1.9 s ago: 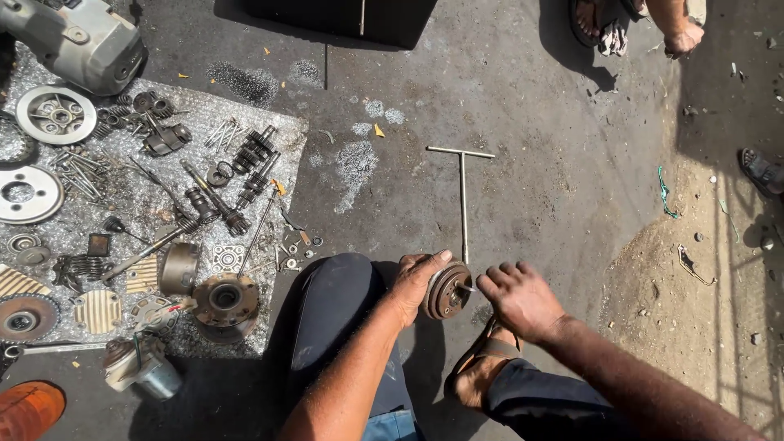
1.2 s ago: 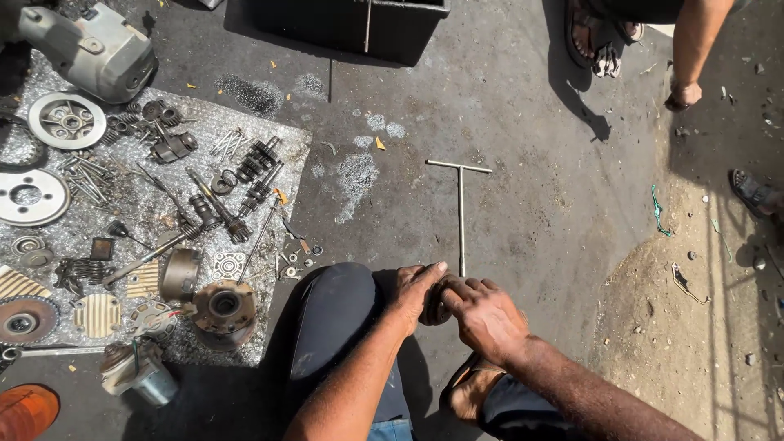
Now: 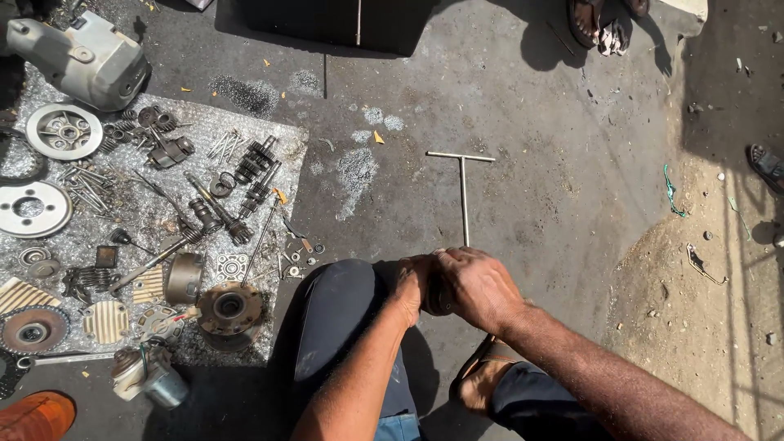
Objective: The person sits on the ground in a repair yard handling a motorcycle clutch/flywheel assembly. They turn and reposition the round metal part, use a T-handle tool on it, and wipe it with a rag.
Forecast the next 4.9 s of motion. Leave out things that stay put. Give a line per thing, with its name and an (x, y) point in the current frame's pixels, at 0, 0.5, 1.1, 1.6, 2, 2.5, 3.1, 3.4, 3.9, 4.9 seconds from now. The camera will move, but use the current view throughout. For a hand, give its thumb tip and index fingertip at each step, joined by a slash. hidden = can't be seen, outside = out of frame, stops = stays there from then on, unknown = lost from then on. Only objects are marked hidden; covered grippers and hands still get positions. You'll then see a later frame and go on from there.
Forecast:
round rusty clutch assembly: (436, 292) (440, 276) (433, 287) (426, 281) stops
L-shaped Allen key: hidden (461, 286) (469, 270) (453, 289) (448, 269) (442, 245) (445, 269) (452, 269) (442, 269) (455, 264)
left hand: (432, 255)/(435, 264) (438, 253)/(440, 269) (433, 253)/(435, 272) (418, 247)/(428, 261) (417, 249)/(421, 267) (416, 248)/(422, 264) stops
right hand: (453, 278)/(454, 262) (442, 311)/(448, 310) (473, 252)/(479, 252) (448, 317)/(446, 314) (424, 299)/(424, 283) (445, 256)/(441, 254) (433, 270)/(438, 274) (439, 268)/(437, 267) stops

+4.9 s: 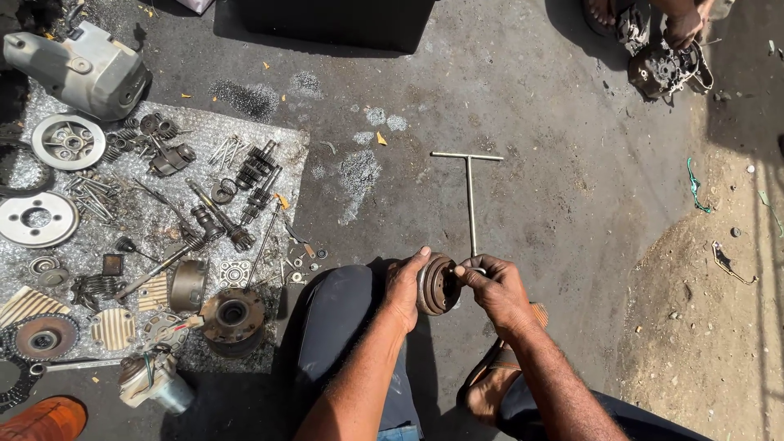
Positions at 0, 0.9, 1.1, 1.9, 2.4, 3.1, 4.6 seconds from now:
round rusty clutch assembly: (437, 284) (415, 296) (418, 301) (421, 287) (419, 287) (420, 290) (420, 295)
L-shaped Allen key: (473, 269) (447, 259) (443, 296) (439, 288) (436, 289) hidden hidden
left hand: (426, 249)/(440, 263) (403, 255)/(410, 271) (412, 258)/(412, 275) (408, 255)/(414, 267) (418, 252)/(417, 266) (418, 262)/(406, 277) (421, 274)/(407, 293)
right hand: (455, 271)/(457, 275) (440, 247)/(436, 246) (447, 294)/(444, 296) (443, 290)/(437, 291) (439, 290)/(438, 295) (440, 293)/(434, 304) (440, 293)/(433, 318)

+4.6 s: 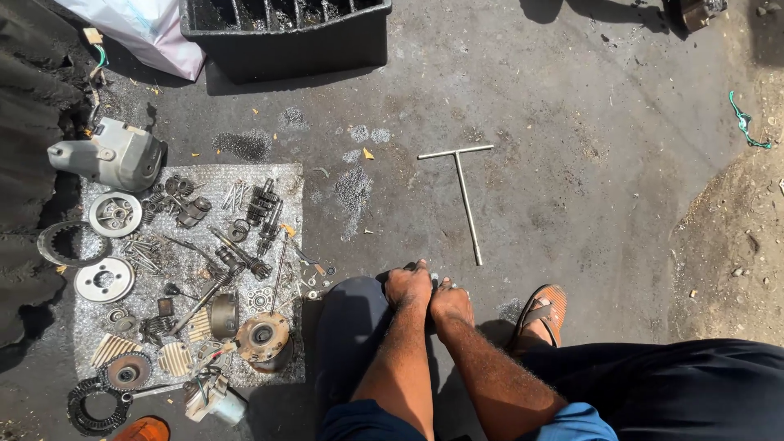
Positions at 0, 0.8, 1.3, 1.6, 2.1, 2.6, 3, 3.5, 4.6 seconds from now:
round rusty clutch assembly: (429, 282) (417, 261) (427, 281) (433, 294) (436, 299) (432, 301) (431, 291) (358, 249) (339, 332)
L-shaped Allen key: hidden hidden hidden hidden (443, 291) (442, 291) hidden hidden (366, 329)
dirty grey rag: hidden hidden hidden hidden hidden hidden hidden (400, 288) (384, 285)
left hand: (425, 262)/(417, 281) (423, 261)/(412, 277) (410, 250)/(398, 258) (426, 257)/(415, 267) (434, 266)/(428, 280) (433, 266)/(428, 277) (426, 257)/(413, 268) (374, 241)/(354, 251) (307, 322)/(319, 321)
right hand: (447, 278)/(448, 301) (442, 272)/(443, 299) (433, 264)/(433, 286) (446, 273)/(442, 291) (449, 285)/(449, 298) (447, 284)/(445, 303) (438, 278)/(437, 294) (381, 257)/(373, 270) (399, 268)/(397, 258)

